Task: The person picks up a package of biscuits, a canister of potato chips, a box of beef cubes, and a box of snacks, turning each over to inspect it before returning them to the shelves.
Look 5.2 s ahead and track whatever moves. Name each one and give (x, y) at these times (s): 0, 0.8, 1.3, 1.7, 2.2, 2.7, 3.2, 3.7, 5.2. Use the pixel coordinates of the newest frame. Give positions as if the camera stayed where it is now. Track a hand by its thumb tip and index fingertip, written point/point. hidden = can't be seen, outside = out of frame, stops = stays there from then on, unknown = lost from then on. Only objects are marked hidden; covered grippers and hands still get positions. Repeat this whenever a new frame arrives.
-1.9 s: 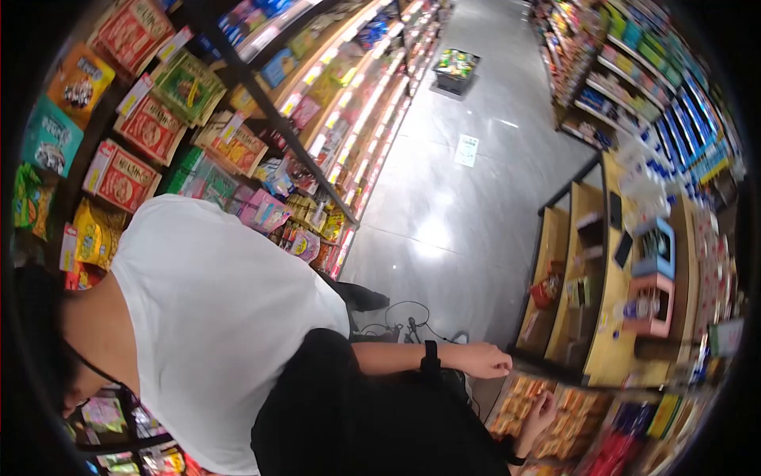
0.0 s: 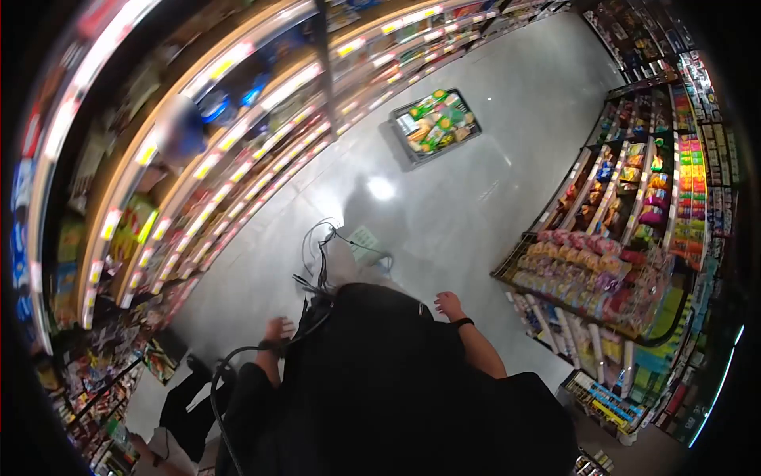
green biscuit package: (436, 131) (436, 131) (437, 129) (451, 123) (517, 123) (491, 124) (510, 133) (532, 146) (521, 154)
left hand: (284, 315)/(288, 315) (416, 185)/(416, 185) (469, 250)/(469, 254) (470, 215)/(452, 217) (513, 136)/(496, 113) (492, 117)/(482, 106) (549, 143)/(516, 114) (547, 155)/(523, 127) (532, 164)/(509, 143)
right hand: (437, 294)/(435, 296) (482, 145)/(484, 148) (450, 121)/(452, 125) (462, 129)/(463, 131) (538, 119)/(542, 119) (542, 123)/(527, 104) (543, 153)/(524, 145) (545, 113)/(525, 118) (552, 155)/(561, 127)

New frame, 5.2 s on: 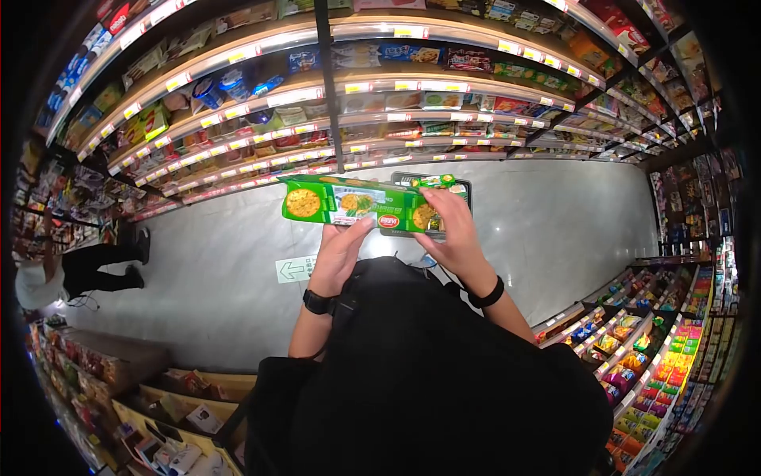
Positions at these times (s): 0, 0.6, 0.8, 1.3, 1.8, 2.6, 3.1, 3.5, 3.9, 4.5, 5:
green biscuit package: (360, 205) (354, 223) (371, 231) (429, 246) (535, 212) (619, 158) (558, 92) (540, 110) (529, 122) (564, 138) (580, 138)
left hand: (367, 219)/(359, 191) (310, 198)/(360, 180) (358, 186)/(391, 194) (434, 250)/(451, 209) (506, 230)/(526, 248) (612, 178)/(630, 175) (553, 117)/(559, 90) (515, 85)/(512, 73) (503, 98)/(519, 90) (562, 149)/(560, 118) (576, 161)/(592, 158)
right hand: (421, 233)/(426, 194) (403, 290)/(402, 263) (460, 240)/(459, 221) unknown

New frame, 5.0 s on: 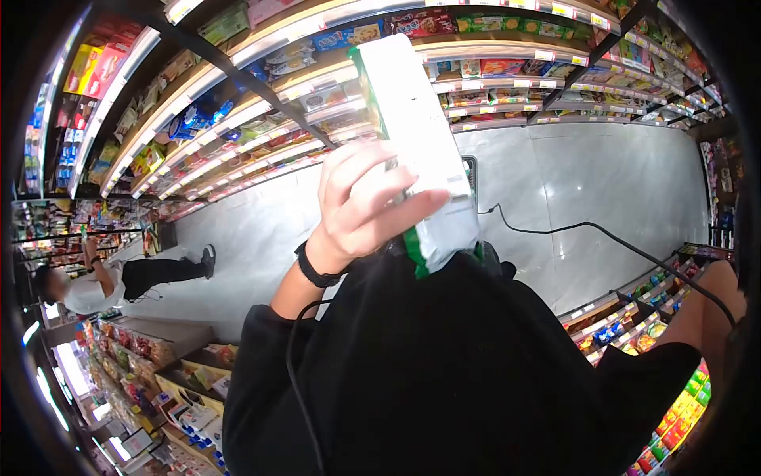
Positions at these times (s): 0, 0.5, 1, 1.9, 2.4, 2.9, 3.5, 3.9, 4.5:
green biscuit package: (416, 152) (397, 143) (397, 152) (377, 179) (457, 193) (503, 220) (490, 234) (482, 237) (472, 236)
left hand: (419, 195)/(432, 193) (457, 216)/(489, 247) (451, 211)/(475, 239) (348, 206)/(311, 199) (467, 252)/(501, 269) (429, 196)/(357, 115) (433, 235)/(416, 169) (430, 247)/(414, 181) (435, 243)/(424, 184)
right hand: (581, 363)/(583, 358) (645, 397)/(649, 401) (644, 385)/(650, 392) (645, 326)/(658, 329) (505, 181)/(462, 124) (545, 196)/(488, 190) (565, 249)/(536, 205) (553, 273)/(552, 235) (546, 266)/(542, 235)

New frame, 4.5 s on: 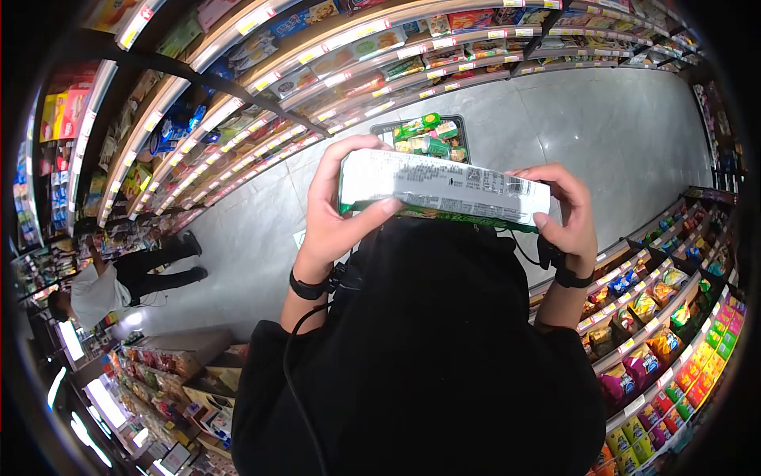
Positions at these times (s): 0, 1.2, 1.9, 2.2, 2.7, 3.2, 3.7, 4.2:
green biscuit package: (440, 190) (461, 208) (464, 202) (465, 196) (453, 189) (449, 182) (451, 172) (439, 155)
left hand: (398, 203)/(374, 142) (383, 193)/(401, 185) (384, 179)/(399, 181) (388, 177)/(398, 170) (447, 199)/(448, 167) (437, 192)/(439, 157) (432, 181)/(435, 165) (423, 168)/(427, 147)
right hand: (535, 214)/(524, 179) (531, 159)/(514, 170) (531, 154)/(515, 165) (535, 157)/(517, 158) (517, 159)/(504, 129) (505, 168)/(514, 155) (511, 137)/(509, 148) (506, 113)/(495, 114)

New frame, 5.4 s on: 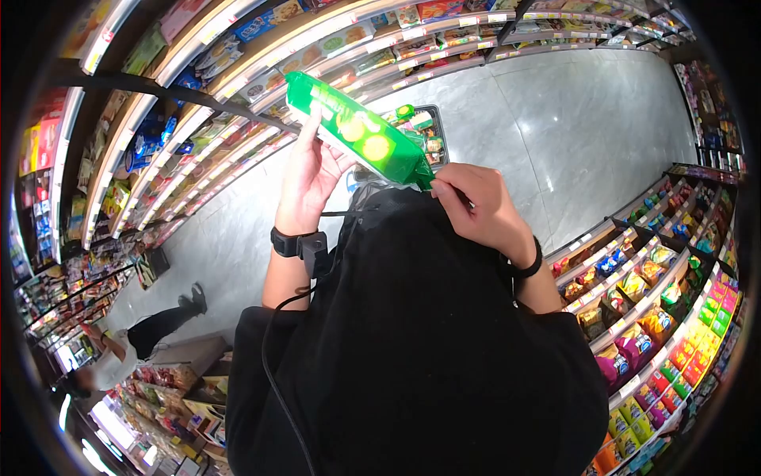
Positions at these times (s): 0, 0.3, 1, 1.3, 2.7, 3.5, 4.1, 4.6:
green biscuit package: (359, 131) (372, 133) (332, 141) (315, 133) (297, 153) (364, 181) (380, 185) (367, 170)
left hand: (316, 109)/(338, 105) (322, 103)/(358, 95) (284, 101)/(339, 73) (260, 111)/(318, 70) (217, 118)/(261, 64) (334, 94)/(378, 101) (366, 115)/(403, 125) (383, 185)/(396, 138)
right hand: (438, 182)/(440, 185) (421, 191)/(428, 194) (402, 184)/(403, 204) (410, 184)/(415, 202) (407, 228)/(407, 220) (429, 124)/(422, 138) (446, 131)/(453, 140) (448, 192)/(455, 185)

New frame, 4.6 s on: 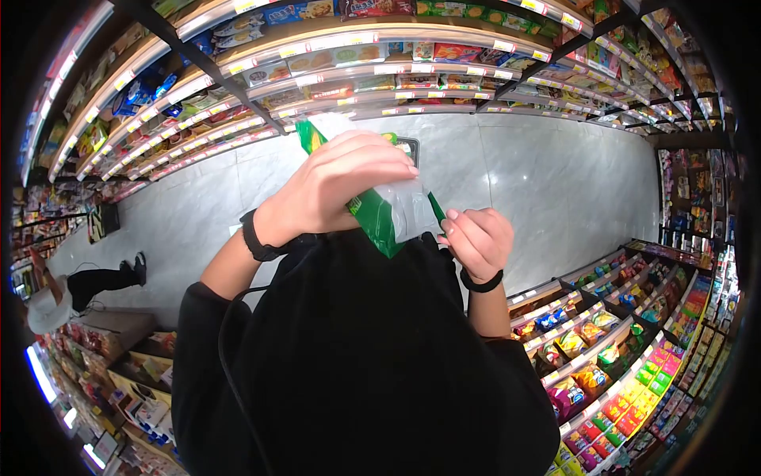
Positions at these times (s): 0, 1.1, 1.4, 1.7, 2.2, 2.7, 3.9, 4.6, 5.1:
green biscuit package: (371, 190) (341, 166) (361, 169) (425, 173) (457, 171) (451, 186) (430, 173) (425, 169) (420, 165)
left hand: (380, 207)/(409, 171) (377, 191)/(420, 158) (386, 197)/(422, 140) (352, 192)/(374, 126) (370, 207)/(381, 156) (351, 210)/(363, 154) (332, 203)/(340, 154) (336, 196)/(343, 158) (351, 203)/(346, 163)
right hand: (433, 228)/(445, 224) (432, 209)/(452, 198) (436, 200)/(455, 202) (510, 188)/(520, 198) (547, 179)/(548, 183) (551, 199)/(556, 205) (539, 202)/(543, 208) (530, 179)/(526, 176) (518, 172)/(514, 168)

